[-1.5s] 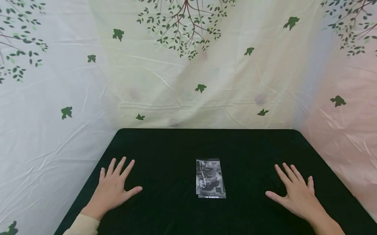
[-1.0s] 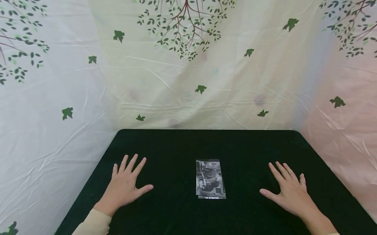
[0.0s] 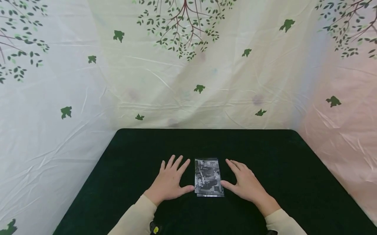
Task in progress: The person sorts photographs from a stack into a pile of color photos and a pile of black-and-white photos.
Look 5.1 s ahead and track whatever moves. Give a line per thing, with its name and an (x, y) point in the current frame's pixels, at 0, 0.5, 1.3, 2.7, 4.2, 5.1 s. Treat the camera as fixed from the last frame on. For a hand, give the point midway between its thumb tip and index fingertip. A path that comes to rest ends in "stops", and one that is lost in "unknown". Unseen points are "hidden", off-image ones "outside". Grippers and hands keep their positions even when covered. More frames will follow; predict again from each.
black-and-white photo of a detailed gray scene: (209, 178) (209, 178) (207, 178) (208, 177) (207, 170) (195, 170)
right hand: (224, 170) (214, 170) (213, 174) (216, 169) (218, 163) (206, 165)

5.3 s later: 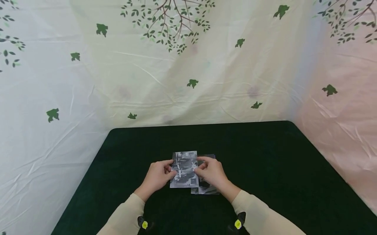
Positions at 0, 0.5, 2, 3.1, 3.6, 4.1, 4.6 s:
black-and-white photo of a detailed gray scene: (184, 169) (173, 171) (168, 177) stops
black-and-white portrait photo with striped clothing: (206, 185) (206, 185) (206, 185) (206, 185) (206, 185) (203, 177) (200, 177)
left hand: (176, 167) (165, 169) (160, 174) (160, 175) (175, 168) (192, 169) (193, 171)
right hand: (196, 164) (185, 168) (179, 173) (179, 172) (208, 161) (216, 168) (215, 169)

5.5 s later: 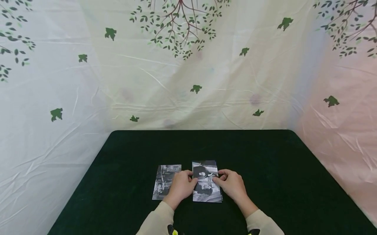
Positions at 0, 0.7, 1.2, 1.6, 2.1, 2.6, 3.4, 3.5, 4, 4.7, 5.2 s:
black-and-white portrait photo with striped clothing: (206, 181) (206, 181) (205, 181) (206, 182) (206, 182) (206, 181) (189, 181) (186, 181) (174, 178) (170, 181) (169, 182)
left hand: (196, 176) (196, 176) (196, 176) (197, 177) (197, 176) (195, 174) (178, 175) (175, 175) (163, 174) (160, 177) (159, 178)
right hand: (217, 175) (216, 174) (216, 174) (217, 174) (218, 173) (217, 172) (200, 174) (197, 175) (185, 176) (181, 180) (181, 181)

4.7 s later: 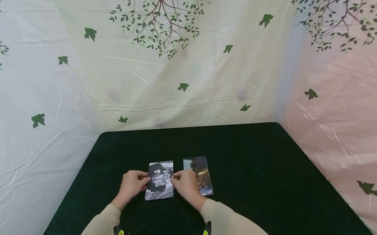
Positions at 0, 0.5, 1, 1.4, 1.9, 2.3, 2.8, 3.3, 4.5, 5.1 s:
left hand: (151, 177) (150, 178) (150, 178) (150, 178) (150, 177) (155, 170) (182, 169) (186, 175) stops
right hand: (172, 178) (172, 179) (171, 179) (171, 179) (171, 178) (185, 165) (209, 167) (206, 171) stops

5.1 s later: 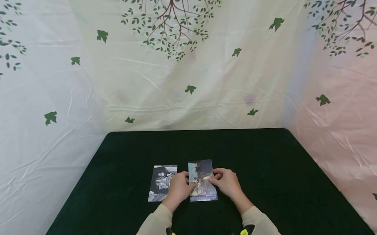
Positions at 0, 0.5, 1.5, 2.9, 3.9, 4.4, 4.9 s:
color photo of an outdoor scene with sky and trees: (201, 178) (201, 178) (202, 177) (240, 178) (238, 180) stops
left hand: (194, 179) (193, 179) (193, 180) (230, 176) (227, 184) stops
right hand: (212, 175) (211, 175) (212, 174) (251, 174) (248, 177) stops

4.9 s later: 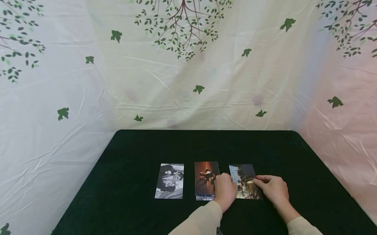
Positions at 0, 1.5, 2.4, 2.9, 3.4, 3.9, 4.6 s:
left hand: (234, 184) (198, 175) (200, 177) (199, 178) (198, 176) (198, 176) (202, 175)
right hand: (255, 178) (219, 179) (218, 180) (218, 180) (218, 180) (218, 180) (223, 170)

